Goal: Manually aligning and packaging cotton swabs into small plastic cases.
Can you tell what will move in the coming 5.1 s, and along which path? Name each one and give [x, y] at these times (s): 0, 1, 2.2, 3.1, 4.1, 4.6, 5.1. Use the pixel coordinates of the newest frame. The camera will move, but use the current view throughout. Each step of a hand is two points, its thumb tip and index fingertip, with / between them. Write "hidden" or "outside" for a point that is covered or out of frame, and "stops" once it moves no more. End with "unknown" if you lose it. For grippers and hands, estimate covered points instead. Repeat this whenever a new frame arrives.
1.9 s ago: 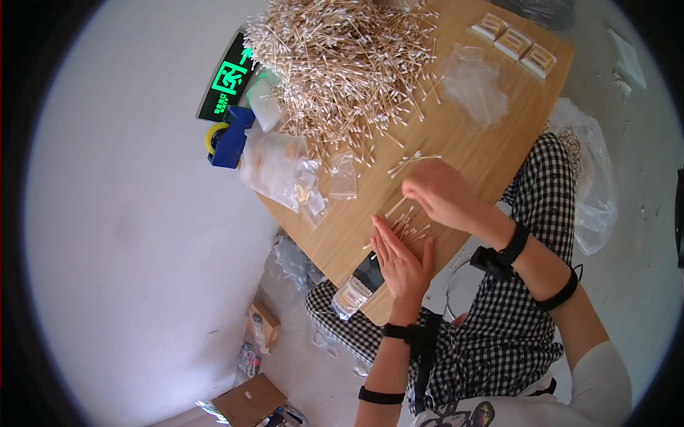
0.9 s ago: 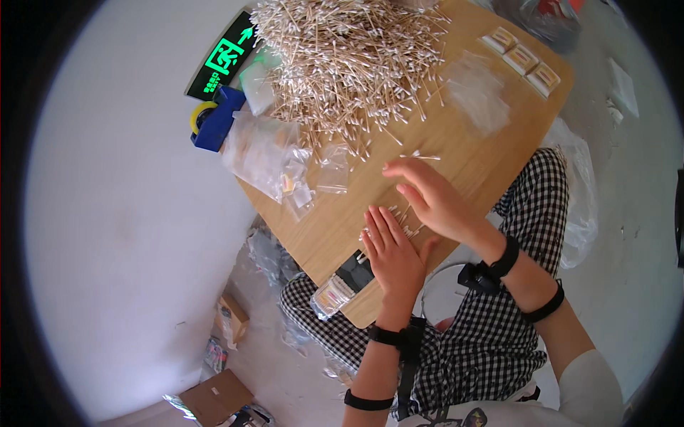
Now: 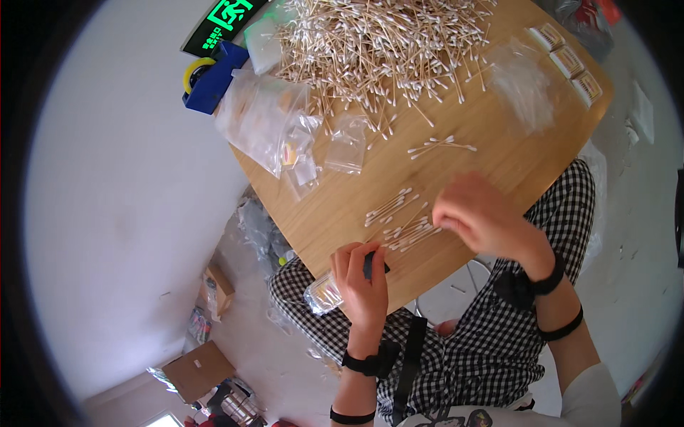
small bunch of wooden cotton swabs: [402, 222] [401, 222] [403, 216] [406, 220] [414, 223] [410, 225] [420, 220]
left hand: [379, 250]/[372, 244] [407, 264]/[403, 263] [361, 243]/[347, 210] [364, 239]/[350, 202] [393, 240]/[358, 205] [363, 238]/[347, 207] [457, 245]/[399, 204]
right hand: [446, 220]/[450, 220] [443, 224]/[448, 209] [433, 189]/[417, 165] [430, 197]/[404, 172] [440, 189]/[411, 173] [431, 198]/[405, 177] [454, 186]/[442, 178]

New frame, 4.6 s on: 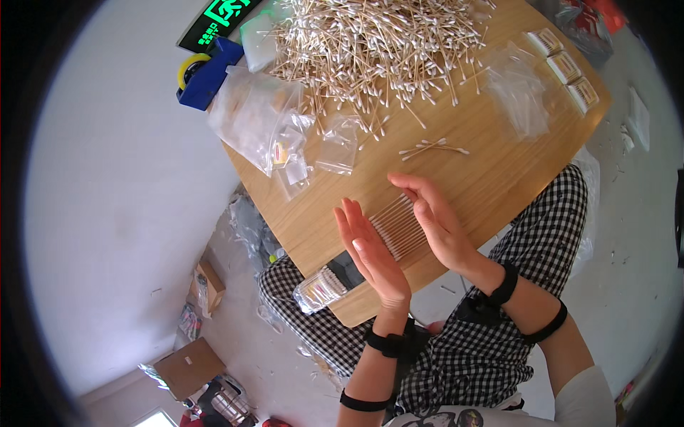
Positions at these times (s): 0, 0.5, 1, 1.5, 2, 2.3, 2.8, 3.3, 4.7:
small bunch of wooden cotton swabs: [399, 226] [409, 221] [412, 220] [413, 219] [418, 216] [418, 216] [418, 218] [418, 219] [419, 224]
left hand: [352, 238]/[337, 207] [446, 246]/[389, 205] [448, 246]/[392, 205] [447, 242]/[393, 203] [452, 239]/[394, 200] unknown
right hand: [420, 201]/[395, 179] [443, 188]/[431, 181] [447, 222]/[445, 231] [439, 235]/[441, 232] [574, 215]/[575, 208] [460, 220]/[448, 221] [449, 224]/[441, 228] [448, 213]/[439, 218] [444, 209]/[429, 205]

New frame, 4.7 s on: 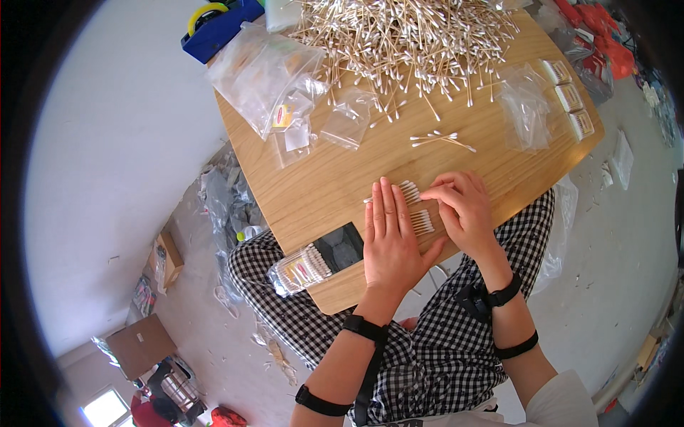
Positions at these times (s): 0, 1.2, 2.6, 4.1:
small bunch of wooden cotton swabs: [415, 213] hidden [393, 230] [357, 243]
right hand: [442, 202]/[428, 196] [435, 193]/[427, 193] [386, 194]/[390, 159] [358, 213]/[335, 181]

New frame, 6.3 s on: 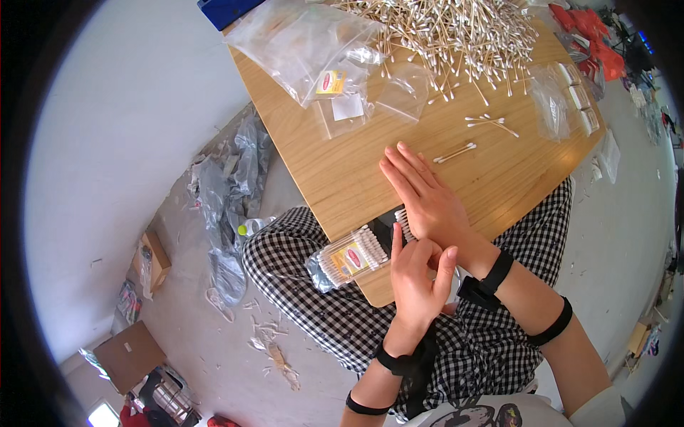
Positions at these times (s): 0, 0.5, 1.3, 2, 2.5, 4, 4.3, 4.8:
small clear bag of cotton swabs with yellow label: [349, 257] [349, 257] [362, 249] [366, 249] [363, 251] [315, 281] [381, 290] [456, 232]
small bunch of wooden cotton swabs: [405, 224] [406, 223] [387, 232] [380, 241] hidden hidden hidden hidden
left hand: [453, 246]/[440, 264] [446, 243]/[436, 258] [322, 221]/[333, 234] [323, 221]/[336, 232] [323, 221]/[337, 236] [314, 278]/[299, 264] [388, 288]/[375, 277] [457, 230]/[457, 222]
right hand: [405, 202]/[387, 161] [403, 204]/[388, 161] [392, 195]/[368, 161] [378, 208]/[353, 176] [358, 215]/[338, 184] [390, 249]/[378, 225] [418, 279]/[372, 267] [479, 214]/[449, 218]

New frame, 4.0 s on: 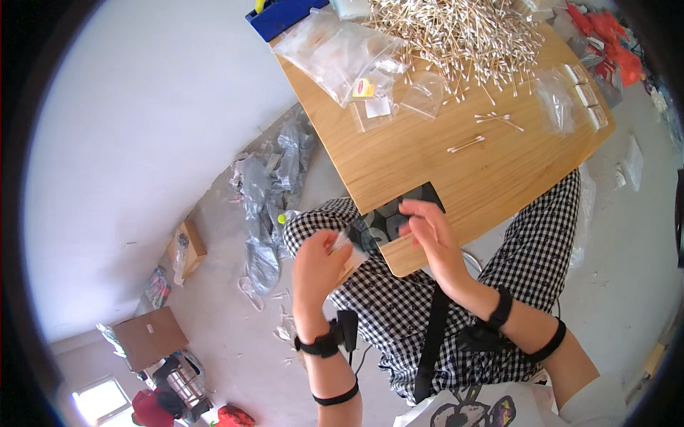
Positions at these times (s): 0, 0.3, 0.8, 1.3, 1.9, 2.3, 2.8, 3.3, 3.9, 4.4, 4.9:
small clear bag of cotton swabs with yellow label: [346, 256] [401, 254] [468, 212] [466, 217] [463, 214] [464, 216] [468, 215] [467, 211] [464, 218] [462, 213] [460, 210]
left hand: [346, 250]/[334, 240] [407, 249]/[397, 239] [469, 207]/[468, 201] [464, 209]/[466, 202] [453, 209]/[460, 201] [457, 211]/[459, 204] [464, 223]/[465, 205] [466, 213]/[466, 201] [466, 217]/[463, 210] [453, 214]/[458, 204] [457, 217]/[457, 196]
right hand: [411, 221]/[403, 204] [431, 238]/[395, 232] [487, 194]/[463, 199] [480, 202]/[460, 201] [480, 198]/[460, 202] [485, 194]/[459, 205] [495, 176]/[454, 201] [479, 206]/[469, 197] [480, 207]/[472, 203] [479, 204]/[468, 200] [478, 203]/[467, 198]

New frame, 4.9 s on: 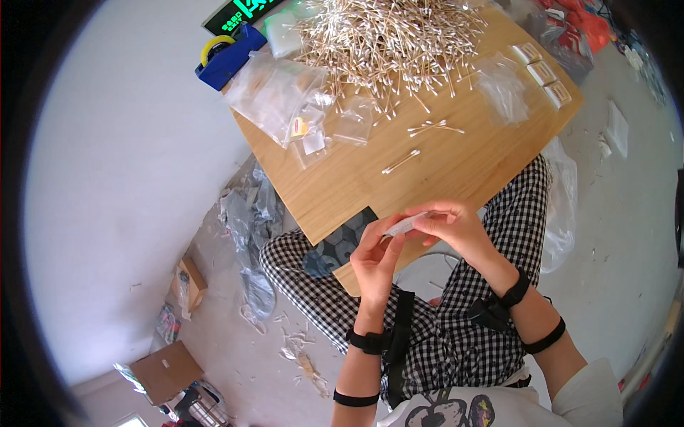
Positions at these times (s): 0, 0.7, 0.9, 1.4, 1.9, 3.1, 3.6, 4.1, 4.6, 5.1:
small clear bag of cotton swabs with yellow label: [405, 226] [413, 222] [418, 220] [420, 234] [418, 235] [419, 228] [427, 235] [426, 241] [414, 288] [438, 296]
left hand: [399, 235]/[396, 215] [402, 223]/[401, 217] [407, 225]/[408, 217] [410, 236]/[409, 230] [405, 238]/[411, 229] [411, 232]/[410, 221] [415, 238]/[417, 227] [415, 244]/[416, 234] [420, 298]/[408, 277] [438, 330]/[419, 294]
right hand: [416, 219]/[407, 214] [427, 212]/[421, 208] [432, 219]/[426, 216] [434, 226]/[428, 224] [429, 226]/[425, 223] [431, 223]/[426, 220] [437, 228]/[433, 225] [438, 235]/[434, 232] [427, 267]/[431, 259] [449, 244]/[442, 255]

